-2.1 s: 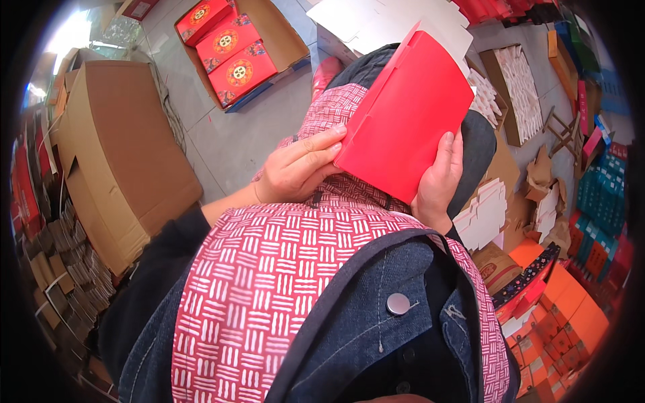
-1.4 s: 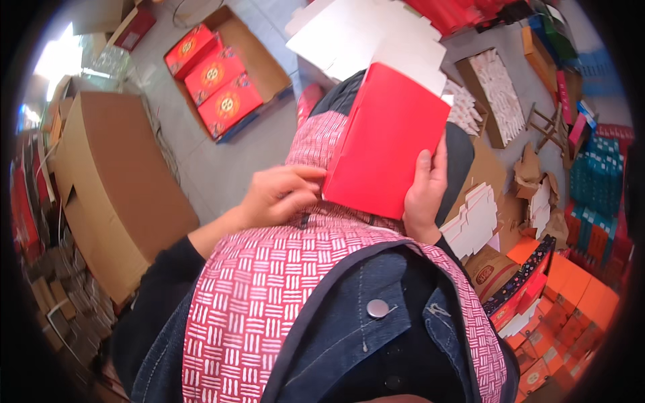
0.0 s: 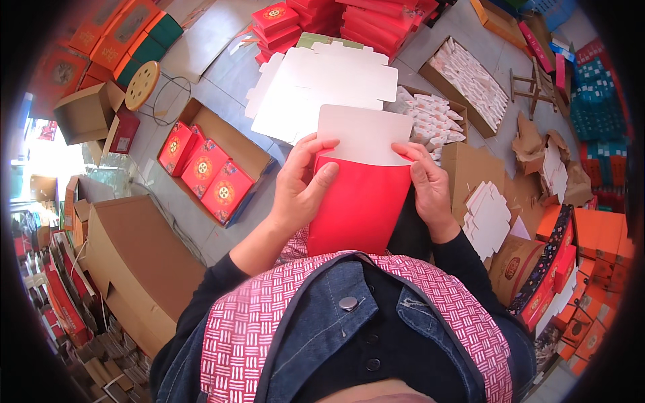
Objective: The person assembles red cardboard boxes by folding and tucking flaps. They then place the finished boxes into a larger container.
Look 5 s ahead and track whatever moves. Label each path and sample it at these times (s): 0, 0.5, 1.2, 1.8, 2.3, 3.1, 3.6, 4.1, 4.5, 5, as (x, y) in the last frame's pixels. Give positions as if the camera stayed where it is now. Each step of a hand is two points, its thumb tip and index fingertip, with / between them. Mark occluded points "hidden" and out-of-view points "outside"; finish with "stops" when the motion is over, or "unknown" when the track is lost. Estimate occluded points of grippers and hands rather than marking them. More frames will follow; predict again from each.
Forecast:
large red gift box with round emblem: (358, 199) (359, 204) (366, 229) (357, 231) (353, 230) (353, 229) (354, 229) (352, 229) (350, 223) (312, 218)
left hand: (336, 166)/(333, 145) (326, 168)/(329, 162) (331, 186)/(336, 170) (327, 194)/(310, 159) (328, 197)/(315, 161) (310, 190)/(310, 177) (340, 222)/(310, 140) (329, 212)/(324, 175) (333, 249)/(301, 190) (236, 195)/(273, 156)
right hand: (412, 164)/(396, 145) (411, 174)/(411, 124) (378, 199)/(359, 171) (371, 185)/(348, 166) (370, 190)/(344, 172) (408, 195)/(411, 188) (419, 200)/(407, 186) (418, 200)/(405, 194) (411, 181)/(399, 163) (351, 183)/(332, 169)

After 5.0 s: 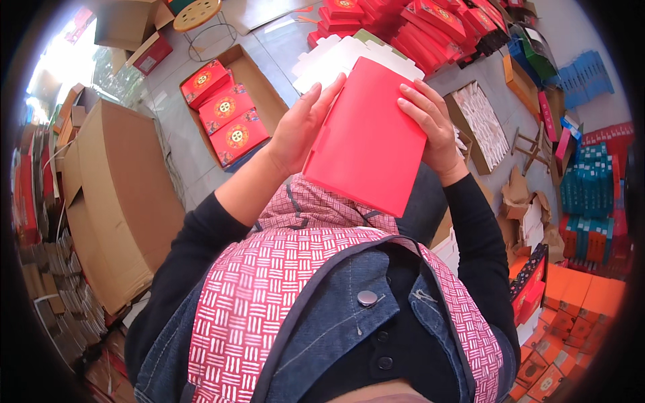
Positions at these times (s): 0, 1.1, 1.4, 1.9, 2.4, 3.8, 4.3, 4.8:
large red gift box with round emblem: (368, 136) (416, 137) (416, 137) (386, 140) (391, 129) (361, 110) (393, 108) (451, 129)
left hand: (326, 90)/(353, 84) (368, 156)/(370, 134) (366, 148)/(371, 137) (332, 117)/(359, 113) (349, 127)/(358, 98) (332, 103)/(338, 110) (370, 95)/(370, 101) (442, 110)/(434, 117)
right hand: (402, 124)/(400, 101) (441, 149)/(464, 129) (440, 148)/(462, 128) (421, 136)/(431, 114) (384, 179)/(380, 146) (428, 147)/(415, 140) (512, 279)/(507, 286) (528, 300)/(524, 305)

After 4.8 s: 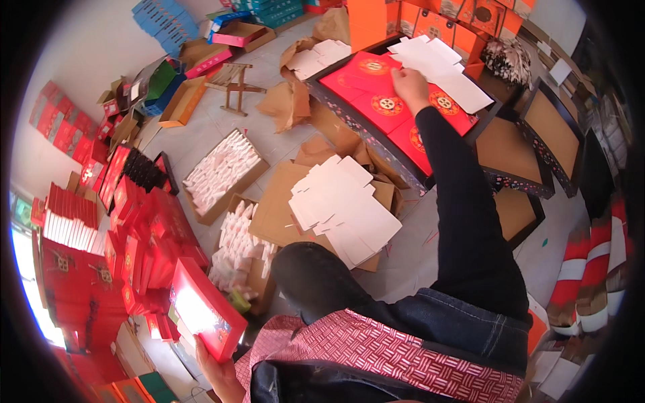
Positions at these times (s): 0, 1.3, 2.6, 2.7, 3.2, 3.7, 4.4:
large red gift box with round emblem: (206, 307) (223, 254) (232, 239) (236, 241) (236, 247) (241, 243) (278, 146)
flat red and white box blank: (439, 69) (384, 172) (352, 209) stops
small red gift box with round emblem: (375, 70) (375, 70) (420, 54) (420, 55) (394, 47) (392, 47) (400, 43)
small red gift box with round emblem: hidden (393, 63) (393, 63) (393, 63) (393, 63) (393, 63) (442, 48)
left hand: (192, 337)/(202, 328) (202, 282)/(214, 272) (212, 254)/(225, 248) (214, 255)/(225, 249) (216, 258)/(226, 253) (220, 254)/(233, 250) (247, 156)/(260, 154)
right hand: (392, 73)/(401, 75) (431, 156)/(430, 152) (419, 60)/(436, 64) (427, 61)/(437, 74) (413, 45)/(412, 53) (394, 61)/(398, 64) (461, 44)/(459, 46)

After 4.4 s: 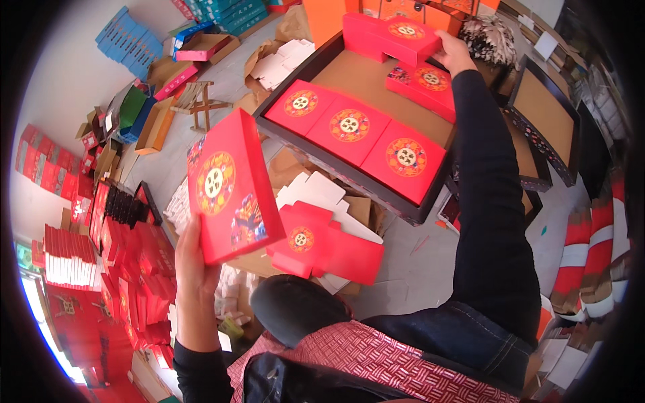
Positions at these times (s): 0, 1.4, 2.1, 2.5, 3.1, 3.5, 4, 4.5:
large red gift box with round emblem: (230, 186) (332, 75) (323, 82) (323, 82) (323, 82) (326, 74) (335, 73) (327, 77)
small red gift box with round emblem: (408, 38) (452, 79) stops
large red gift box with round emblem: (426, 85) (426, 85) (426, 85) (426, 85) (399, 78) (401, 78) (410, 83) (401, 101)
left hand: (191, 214)/(207, 206) (341, 148)/(339, 136) (346, 152)/(345, 138) (341, 152)/(344, 139) (340, 153)/(341, 142) (373, 92)/(377, 85) (369, 97)/(370, 91) (371, 194)/(380, 155)
right hand: (435, 28)/(433, 30) (374, 61)/(384, 58) (397, 51)/(406, 57) (422, 72)/(422, 55) (402, 55)/(403, 56) (392, 57)/(403, 47) (396, 64)/(402, 53) (385, 82)/(392, 71)

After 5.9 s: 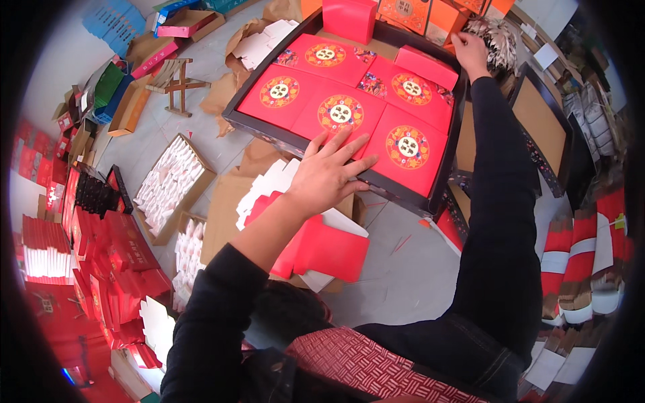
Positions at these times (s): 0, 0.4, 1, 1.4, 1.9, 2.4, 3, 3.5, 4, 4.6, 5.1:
small red gift box with round emblem: (349, 19) (349, 19) (349, 19) (349, 19) (349, 19) (349, 19) (349, 19) (348, 14) (384, 28) (375, 51) (382, 52)
small red gift box with round emblem: (426, 66) (429, 62) (421, 57) (415, 54) (415, 52) (415, 53) (431, 60) (440, 68) (451, 79) stops
left hand: (363, 188)/(376, 159) (364, 189)/(377, 158) (364, 187)/(376, 159) (364, 184)/(374, 159) (364, 182)/(371, 161) (366, 182)/(371, 161) (358, 184)/(365, 165) (366, 187)/(371, 170) (360, 188)/(366, 171) (355, 221)/(365, 203) (350, 214)/(358, 196)
right hand: (450, 37)/(457, 34) (416, 68)/(400, 43) (417, 66)/(422, 45) (407, 61)/(405, 37) (407, 57)/(407, 32) (401, 56)/(395, 35) (400, 55)/(412, 55) (363, 8)/outside (413, 51)/(411, 29) (389, 65)/(376, 42) (371, 61)/(361, 44)

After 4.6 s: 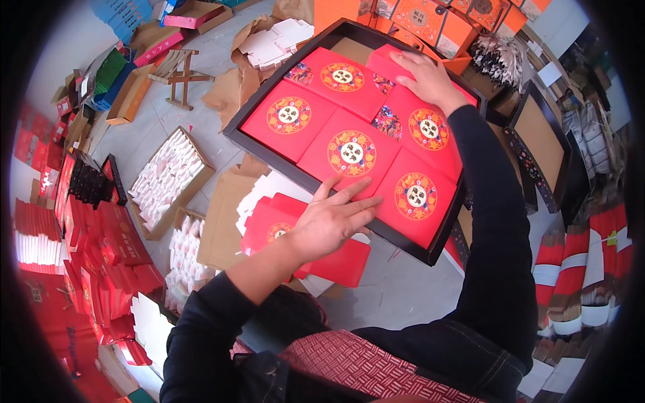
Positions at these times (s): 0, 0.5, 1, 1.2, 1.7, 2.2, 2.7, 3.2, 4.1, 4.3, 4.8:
small red gift box with round emblem: (393, 63) (397, 63) (389, 70) (394, 72) hidden hidden hidden hidden (414, 70) stops
small red gift box with round emblem: hidden hidden hidden hidden (130, 348) (130, 348) (130, 345) (131, 337) (350, 118) (459, 62) (441, 119)
left hand: (363, 230)/(373, 213) (358, 223)/(368, 206) (361, 224)/(366, 204) (379, 215)/(386, 199) (202, 337)/(189, 327) outside (132, 350)/(140, 357) (129, 344)/(139, 345) (245, 356)/(249, 349) (290, 341)/(286, 335) (312, 328)/(308, 323)
right hand: (400, 75)/(390, 51) (382, 69)/(373, 52) (374, 67)/(371, 59) (385, 61)/(382, 49) (216, 266)/(167, 257) (198, 345)/(184, 328) (186, 330)/(180, 312) (201, 324)/(197, 311) (385, 152)/(379, 131) (468, 72)/(472, 75) (459, 67)/(463, 70)

